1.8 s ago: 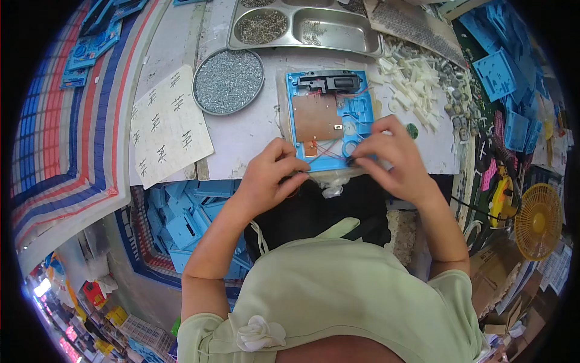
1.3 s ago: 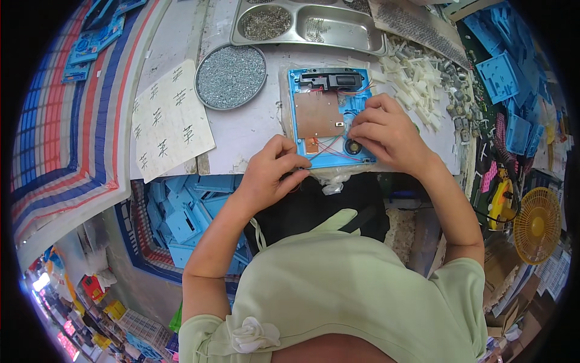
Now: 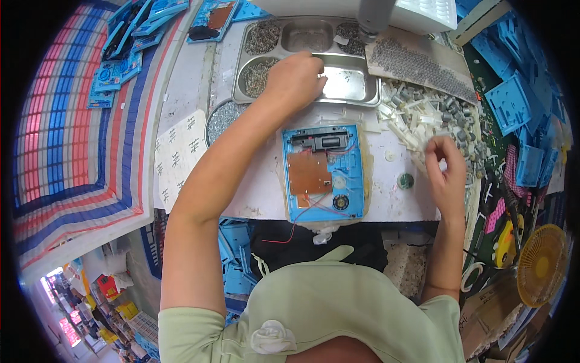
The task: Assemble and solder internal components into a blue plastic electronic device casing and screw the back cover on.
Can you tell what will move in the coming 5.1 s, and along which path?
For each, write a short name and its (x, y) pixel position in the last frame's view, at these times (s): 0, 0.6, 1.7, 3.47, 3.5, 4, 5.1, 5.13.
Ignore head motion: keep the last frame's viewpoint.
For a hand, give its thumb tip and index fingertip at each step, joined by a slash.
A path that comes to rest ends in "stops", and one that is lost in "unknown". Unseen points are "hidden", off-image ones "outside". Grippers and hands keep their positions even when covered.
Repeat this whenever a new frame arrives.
white plastic slider piece: (442, 164) (396, 179) (383, 107) (354, 183) (352, 184) (343, 180) hidden hidden
small metal motor: hidden hidden hidden hidden hidden hidden (447, 141) (426, 152)
left hand: (321, 76)/(316, 72) (336, 165)/(341, 158) (337, 99)/(330, 77) (324, 173)/(322, 171) (324, 173)/(322, 171) (328, 175)/(325, 171) (375, 175)/(365, 164) (380, 176)/(371, 165)
right hand: (426, 153)/(429, 145) (396, 193)/(402, 171) (380, 125)/(388, 102) (371, 196)/(366, 181) (369, 196)/(362, 181) (359, 188)/(350, 175) (444, 151)/(453, 136) (432, 159)/(441, 143)

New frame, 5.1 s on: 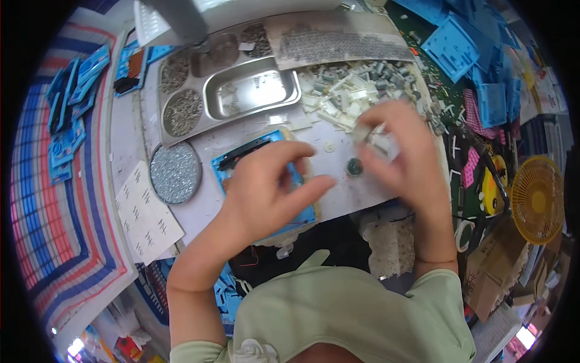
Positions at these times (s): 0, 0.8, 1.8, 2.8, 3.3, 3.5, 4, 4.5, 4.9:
small metal motor: (362, 132) (371, 145) (363, 162) (306, 204) (303, 220) (301, 225) (308, 220) (342, 177) (291, 165)
left hand: (316, 176)/(305, 166) (288, 60)/(276, 59) (291, 201)/(295, 193) (296, 216)/(289, 202) (289, 223)/(283, 215) (289, 227)/(285, 223) (283, 222)/(278, 217) (278, 169)/(279, 159) (244, 195)/(239, 189)
right hand: (373, 138)/(377, 117) (382, 149)/(384, 144) (371, 169)/(361, 150) (307, 212)/(303, 179) (304, 229)/(299, 215) (306, 231)/(297, 223) (317, 227)/(306, 220) (340, 187)/(338, 170) (301, 170)/(293, 155)

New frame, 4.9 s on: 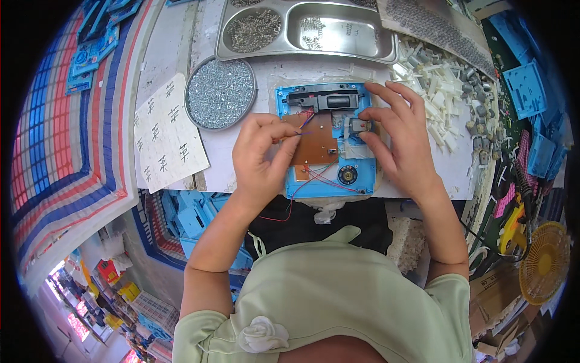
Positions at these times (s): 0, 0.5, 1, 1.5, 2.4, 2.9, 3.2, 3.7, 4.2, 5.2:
black-handled soldering iron: (523, 186) (523, 186) (523, 186) (523, 186) (523, 186) (523, 186) (523, 186) (527, 201) (477, 197) (421, 184)
thin blue wire: (305, 123) (315, 125) (329, 133) (360, 124) hidden hidden hidden hidden hidden hidden
thin yellow wire: hidden hidden hidden hidden (343, 117) (361, 118) hidden hidden hidden hidden
left hand: (296, 141)/(295, 132) (308, 149)/(312, 141) (311, 151)/(309, 134) (322, 125)/(329, 112) (278, 114)/(268, 105) (348, 125)/(352, 113) (348, 126)/(348, 118) (351, 134)/(354, 127) stops
right hand: (369, 134)/(369, 116) (373, 131)/(372, 115) (330, 124)/(325, 114) (347, 124)/(346, 113) (356, 123)/(357, 115) (365, 125)/(372, 118) (406, 148)/(415, 147) (532, 229)/(534, 219) (502, 235)/(490, 200) (409, 192)/(414, 174)

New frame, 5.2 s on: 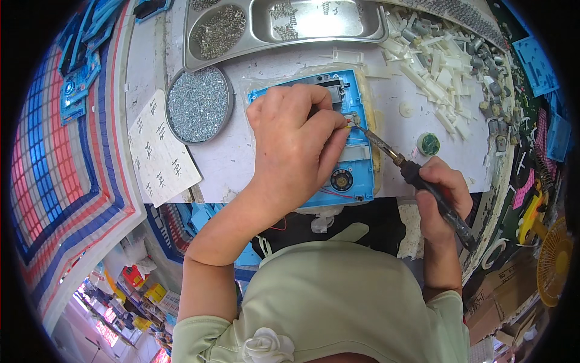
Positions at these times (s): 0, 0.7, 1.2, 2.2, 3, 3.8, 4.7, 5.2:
black-handled soldering iron: (426, 188) (420, 187) (420, 188) (418, 190) (431, 185) (424, 177) (413, 185) (418, 181)
left hand: (338, 133)/(339, 125) (337, 134)/(338, 124) (337, 134)/(338, 126) (336, 134)/(337, 125) (322, 128)/(332, 118) (331, 128)/(342, 117) stops
right hand: (415, 194)/(420, 172) (409, 196)/(418, 179) (406, 195)/(416, 180) (405, 196)/(414, 182) (411, 191)/(422, 178) (400, 182)/(413, 169) (396, 188)/(402, 183) (400, 187)/(411, 179)

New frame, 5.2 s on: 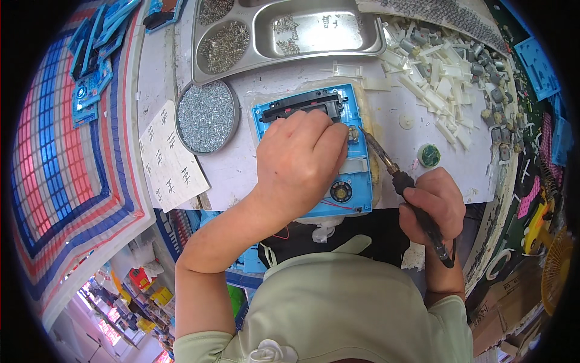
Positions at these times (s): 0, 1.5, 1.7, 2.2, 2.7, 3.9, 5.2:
black-handled soldering iron: (411, 193) (326, 99) (335, 97) (329, 104) (409, 183) (386, 184) (391, 180)
thin yellow wire: hidden (303, 120) (311, 123) (303, 124) (322, 139) (320, 135) (320, 134)
left hand: (334, 139)/(341, 131) (303, 127)/(305, 120) (298, 123)/(302, 116) (299, 129)/(302, 125) (309, 137)/(302, 133) (305, 132)/(298, 132) (308, 134)/(299, 138)
right hand: (399, 198)/(407, 190) (313, 121)/(284, 70) (321, 120)/(296, 71) (316, 124)/(294, 78) (392, 187)/(403, 163) (371, 183)/(365, 173) (377, 181)/(372, 170)

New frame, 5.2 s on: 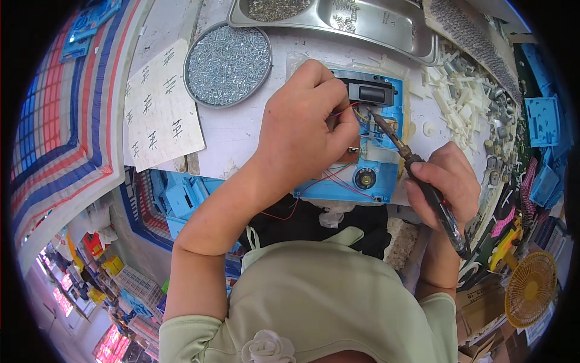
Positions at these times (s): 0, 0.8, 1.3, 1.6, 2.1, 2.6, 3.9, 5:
black-handled soldering iron: (423, 178) (419, 171) (418, 170) (422, 175) (427, 178) (461, 197) (439, 200) (438, 199)
left hand: (347, 113)/(338, 114) (346, 113)/(339, 108) (347, 111)/(338, 110) (347, 110)/(339, 108) (346, 114)/(338, 105) (370, 152)/(378, 145) (350, 166)/(361, 160) (351, 164)/(362, 159)
right hand: (403, 176)/(413, 164) (400, 169)/(409, 154) (400, 168)/(409, 153) (404, 171)/(413, 158) (408, 176)/(420, 161) (446, 196)/(465, 181) (429, 209)/(428, 189) (429, 208)/(429, 189)

